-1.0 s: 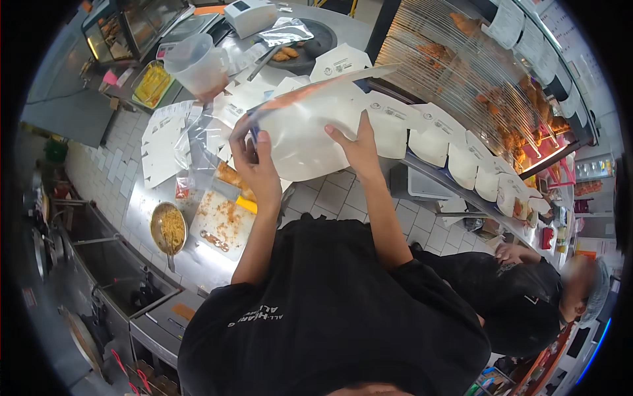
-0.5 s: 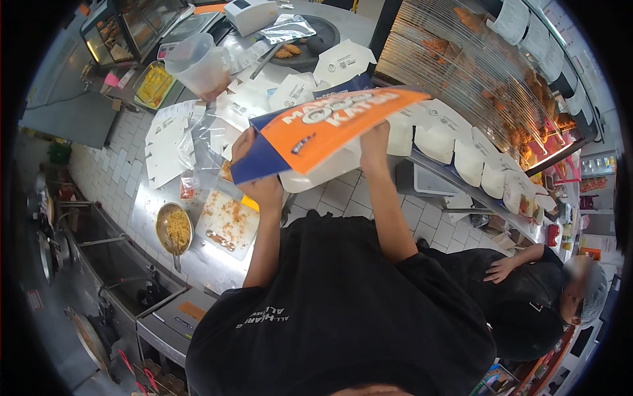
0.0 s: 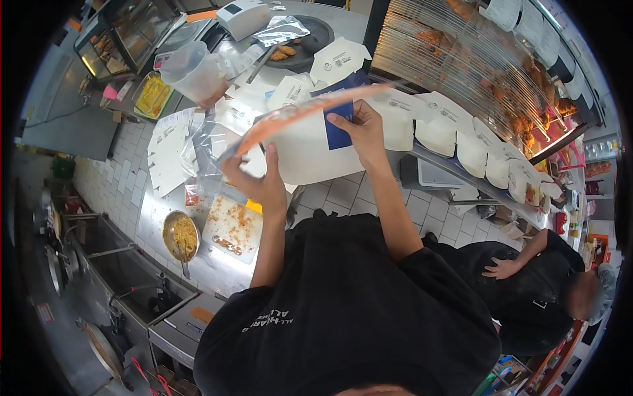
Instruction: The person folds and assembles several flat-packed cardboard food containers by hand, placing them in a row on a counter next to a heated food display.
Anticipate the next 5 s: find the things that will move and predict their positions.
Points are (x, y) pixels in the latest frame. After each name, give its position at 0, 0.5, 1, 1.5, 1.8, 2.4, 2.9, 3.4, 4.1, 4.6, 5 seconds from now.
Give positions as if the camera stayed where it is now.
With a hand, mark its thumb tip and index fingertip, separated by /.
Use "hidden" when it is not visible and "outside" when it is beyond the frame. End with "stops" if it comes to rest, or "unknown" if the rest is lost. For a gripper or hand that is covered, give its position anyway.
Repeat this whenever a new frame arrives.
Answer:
large blue and orange cardboard food box: (312, 134) (323, 147) (302, 109) (331, 128) (342, 139) (328, 118) (329, 140) stops
small blue takeaway box with white lid: (341, 67) (341, 67) (341, 67) (341, 67) (341, 67) (341, 67) (332, 67) outside (357, 8) (300, 57) (298, 60)
small blue takeaway box with white lid: (242, 107) (242, 107) (242, 107) (242, 107) (242, 107) (242, 107) (241, 128) (234, 128) stops
clear plastic glove: hidden hidden hidden hidden hidden hidden (316, 110) (334, 116) (297, 108) (315, 96) (274, 96)
left hand: (270, 147)/(248, 141) (315, 146)/(317, 145) (317, 136)/(309, 125) (332, 157)/(339, 153) (341, 172)/(334, 145) (299, 144)/(282, 118) (206, 106)/(210, 108) (340, 104)/(336, 95) (348, 93)/(344, 98) (296, 85)/(304, 87) (254, 107)/(247, 105)
right hand: (332, 117)/(336, 108) (362, 121)/(349, 124) (345, 121)/(348, 119) (343, 123)/(341, 118) (370, 107)/(361, 104) (334, 118)/(323, 119) (339, 85)/(339, 71) outside (382, 31)/(384, 25) (331, 71)/(324, 41) (296, 91)/(294, 87)

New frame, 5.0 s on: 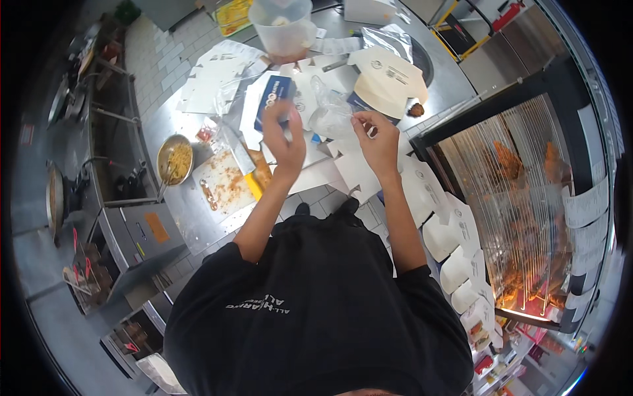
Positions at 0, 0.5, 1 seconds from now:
clear plastic glove: (332, 114) (283, 120) (226, 128)
left hand: (307, 111)/(302, 104) (304, 127)/(295, 98) (229, 134)/(235, 115)
right hand: (356, 122)/(356, 117) (307, 141)/(315, 128) (252, 160)/(255, 159)

